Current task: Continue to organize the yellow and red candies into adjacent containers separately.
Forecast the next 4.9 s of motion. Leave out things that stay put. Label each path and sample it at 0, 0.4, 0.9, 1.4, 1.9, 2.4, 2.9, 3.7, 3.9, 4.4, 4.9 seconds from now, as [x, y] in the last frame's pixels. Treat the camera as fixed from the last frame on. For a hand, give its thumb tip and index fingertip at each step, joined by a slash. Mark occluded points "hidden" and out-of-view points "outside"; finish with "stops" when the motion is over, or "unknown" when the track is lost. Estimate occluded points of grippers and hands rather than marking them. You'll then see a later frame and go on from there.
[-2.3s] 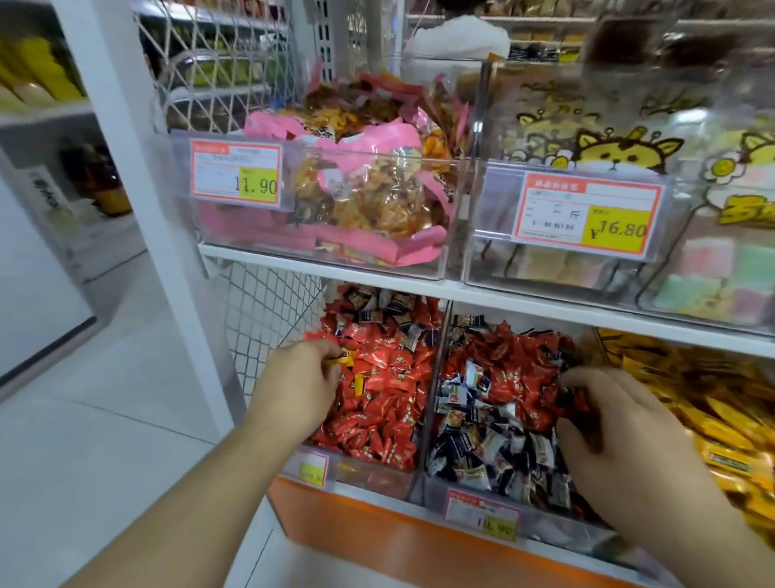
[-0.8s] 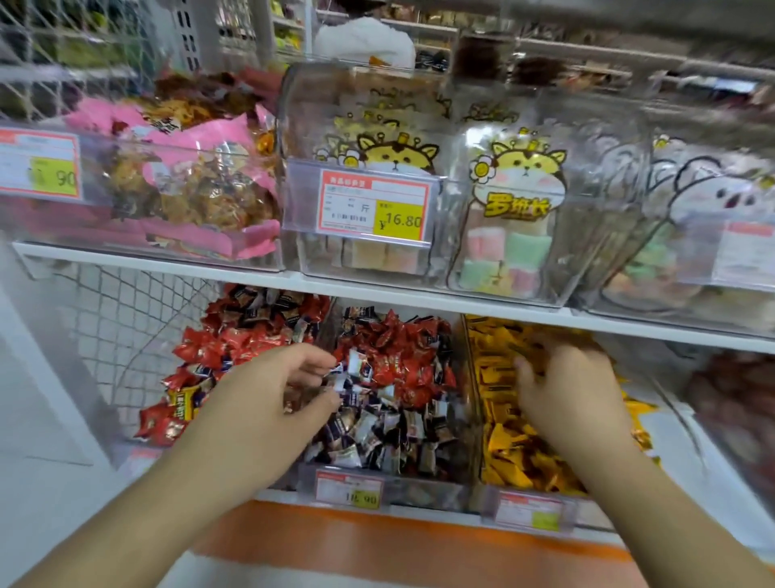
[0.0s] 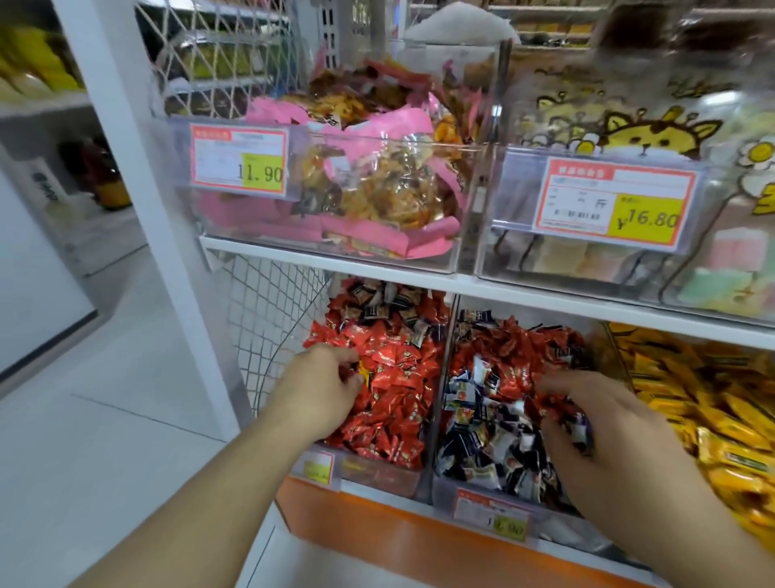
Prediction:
yellow wrapped candy: [363, 372] [363, 379] [436, 358] hidden hidden hidden hidden hidden hidden hidden hidden
yellow wrapped candy: [317, 401] [317, 401] [317, 401] [317, 401] [317, 401] [317, 401] [315, 395] [566, 413] [693, 382] hidden hidden
left hand: [361, 372]/[360, 347] [354, 359]/[362, 366] [404, 343]/[410, 342] [514, 387]/[511, 381] [303, 379]/[313, 364] [313, 393]/[328, 368] [314, 398]/[320, 376] [553, 421]/[533, 396] [503, 401]/[498, 384] [315, 377]/[327, 364] [345, 406]/[358, 378]
right hand: [544, 439]/[532, 398] [547, 451]/[531, 407] [524, 431]/[520, 372] [681, 393]/[684, 385] [587, 421]/[584, 368] [561, 432]/[554, 379] [569, 432]/[559, 381] [558, 435]/[553, 393] [686, 400]/[699, 370] [557, 431]/[552, 376] [537, 446]/[526, 395]

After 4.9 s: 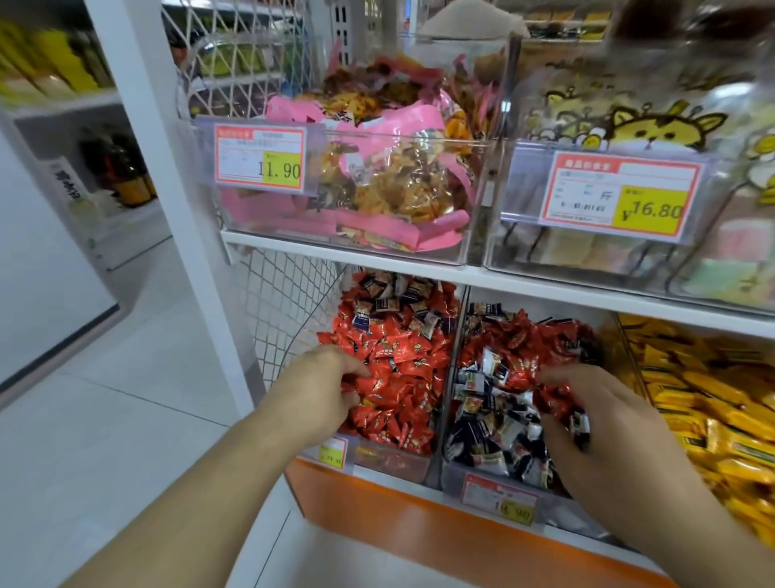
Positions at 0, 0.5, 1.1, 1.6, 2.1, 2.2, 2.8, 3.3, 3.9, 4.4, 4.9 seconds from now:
yellow wrapped candy: hidden hidden [364, 401] [356, 391] [517, 411] [538, 413] hidden hidden hidden hidden hidden
yellow wrapped candy: hidden hidden hidden hidden hidden hidden hidden hidden [365, 394] [483, 392] hidden
left hand: [358, 394]/[371, 368] [385, 357]/[397, 312] [361, 410]/[366, 390] [337, 358]/[353, 360] [484, 380]/[492, 367] [519, 389]/[528, 373] [362, 369]/[366, 360] [364, 401]/[373, 391] [353, 386]/[361, 385] [449, 372]/[459, 367] [412, 363]/[424, 356]
right hand: [545, 434]/[534, 385] [560, 440]/[548, 396] [552, 443]/[537, 401] [549, 437]/[535, 397] [510, 448]/[516, 372] [538, 441]/[537, 393] [615, 409]/[624, 357] [578, 436]/[573, 388] [573, 441]/[563, 394] [517, 428]/[526, 350] [737, 402]/outside

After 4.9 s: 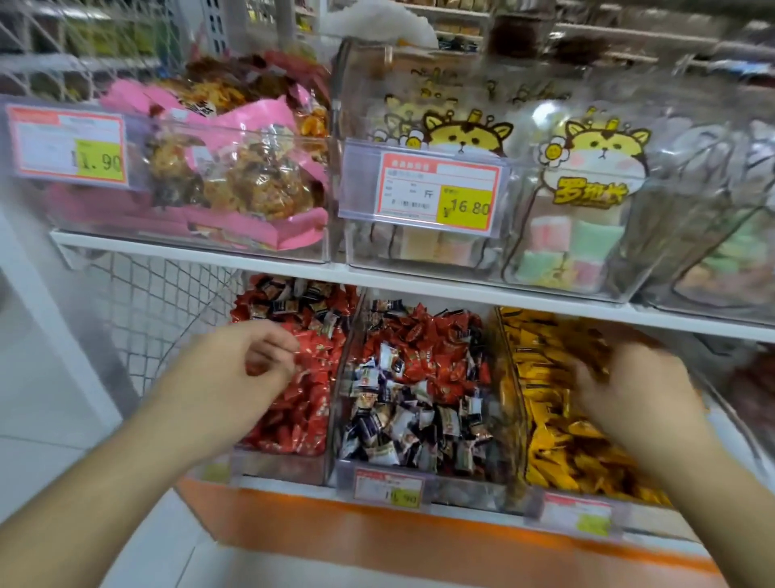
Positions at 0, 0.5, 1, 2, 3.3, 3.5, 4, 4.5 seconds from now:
left hand: [293, 366]/[303, 357] [231, 396]/[240, 379] [250, 420]/[260, 409] [216, 404]/[237, 406] [230, 385]/[243, 370] [251, 430]/[257, 397] [245, 412]/[253, 401] [263, 376]/[279, 358]
right hand: [578, 373]/[608, 373] [462, 400]/[462, 354] [458, 415]/[455, 371] [455, 413]/[442, 378] [468, 396]/[472, 341] [452, 408]/[449, 357] [452, 421]/[442, 379] [453, 433]/[442, 392]

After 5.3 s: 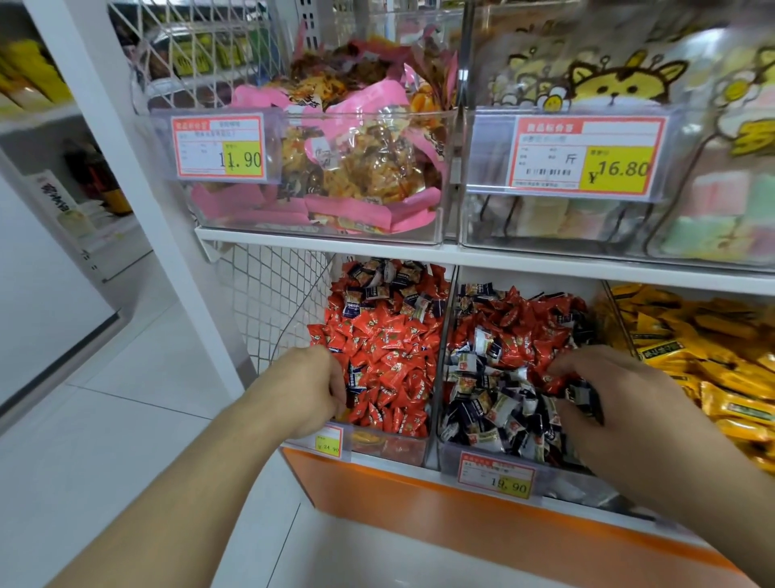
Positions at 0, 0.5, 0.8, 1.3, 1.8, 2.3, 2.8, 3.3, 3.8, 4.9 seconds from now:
yellow wrapped candy: [343, 415] [389, 344] [541, 388] hidden hidden hidden hidden hidden hidden hidden
yellow wrapped candy: [367, 438] [367, 438] [367, 438] [367, 438] [367, 438] [367, 438] [364, 409] [507, 425] hidden hidden
left hand: [336, 404]/[343, 407] [366, 340]/[370, 342] [511, 381]/[521, 379] [358, 366]/[363, 362] [360, 400]/[376, 413] [358, 405]/[377, 422] [354, 420]/[368, 403] [512, 414]/[506, 373] [411, 331]/[418, 327] [406, 368]/[409, 321]
right hand: [562, 409]/[545, 373] [549, 402]/[533, 351] [532, 401]/[515, 354] [648, 370]/[665, 330] [595, 391]/[586, 352] [605, 397]/[590, 362] [587, 396]/[573, 361] [517, 437]/[492, 378] [679, 370]/[704, 331] [562, 409]/[549, 368]

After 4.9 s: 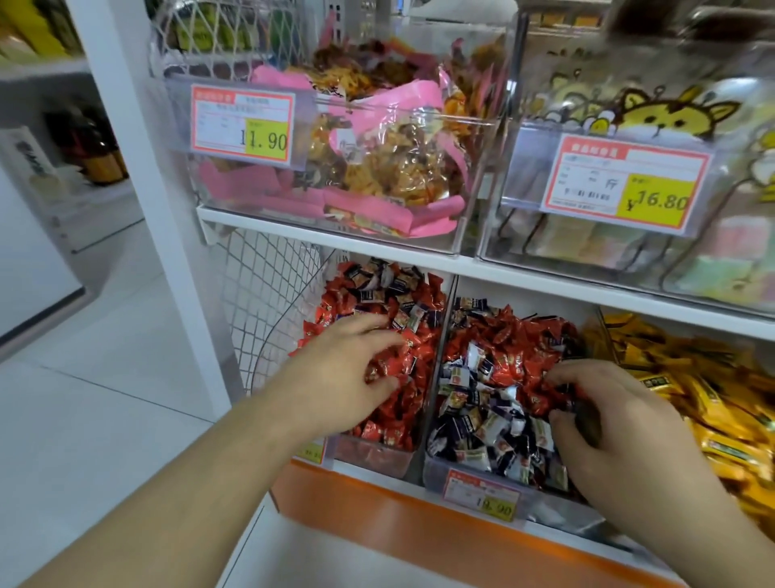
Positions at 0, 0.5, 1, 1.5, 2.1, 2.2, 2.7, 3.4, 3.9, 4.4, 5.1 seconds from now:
dark blue and white wrapped candy: hidden hidden hidden [405, 318] [525, 366] hidden hidden hidden hidden hidden hidden
dark blue and white wrapped candies: hidden hidden hidden hidden hidden hidden hidden hidden [410, 288] [487, 352] hidden
left hand: [401, 376]/[407, 328] [388, 416]/[402, 390] [424, 332]/[426, 289] [406, 322]/[414, 306] [536, 377]/[532, 343] [553, 388]/[536, 351] [401, 299]/[401, 266] [412, 296]/[419, 275] [423, 284]/[420, 276] [489, 357]/[496, 335] [395, 289]/[386, 275]
right hand: [555, 433]/[546, 390] [544, 436]/[527, 395] [541, 435]/[524, 399] [549, 425]/[532, 388] [572, 417]/[558, 373] [576, 419]/[565, 375] [542, 423]/[522, 380] [539, 433]/[521, 388] [541, 433]/[520, 393] [547, 411]/[532, 366] [553, 417]/[537, 375]

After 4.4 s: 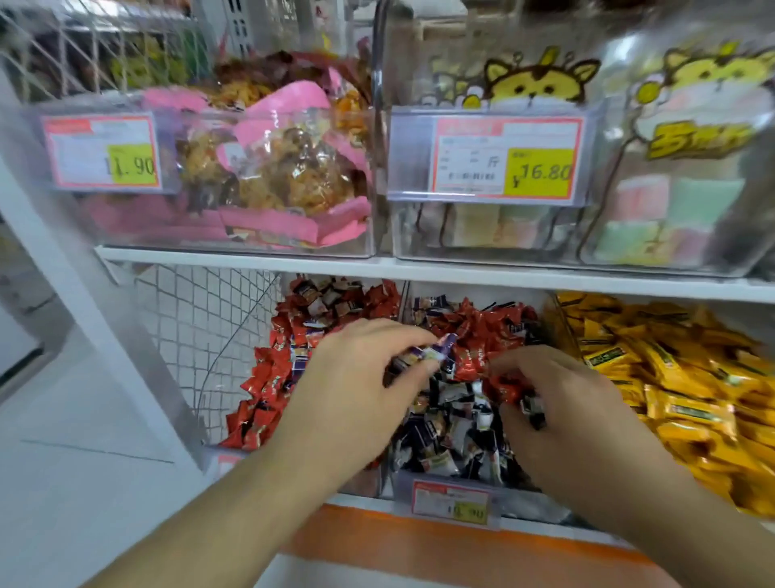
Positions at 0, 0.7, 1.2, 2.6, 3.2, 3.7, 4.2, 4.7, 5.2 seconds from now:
dark blue and white wrapped candy: hidden hidden hidden hidden hidden hidden [307, 331] [307, 331] [312, 314]
left hand: [432, 359]/[438, 334] [343, 300]/[333, 287] [331, 295]/[345, 287] [362, 301]/[364, 292] [380, 315]/[382, 295] [378, 314]/[384, 314] [406, 374]/[410, 336] [307, 324]/[313, 292] [319, 310]/[317, 290]
right hand: [502, 405]/[482, 360] [511, 410]/[490, 368] [491, 417]/[470, 381] [515, 395]/[495, 356] [518, 402]/[502, 364] [514, 407]/[496, 366] [505, 416]/[487, 364] [492, 421]/[468, 377] [498, 416]/[475, 373]

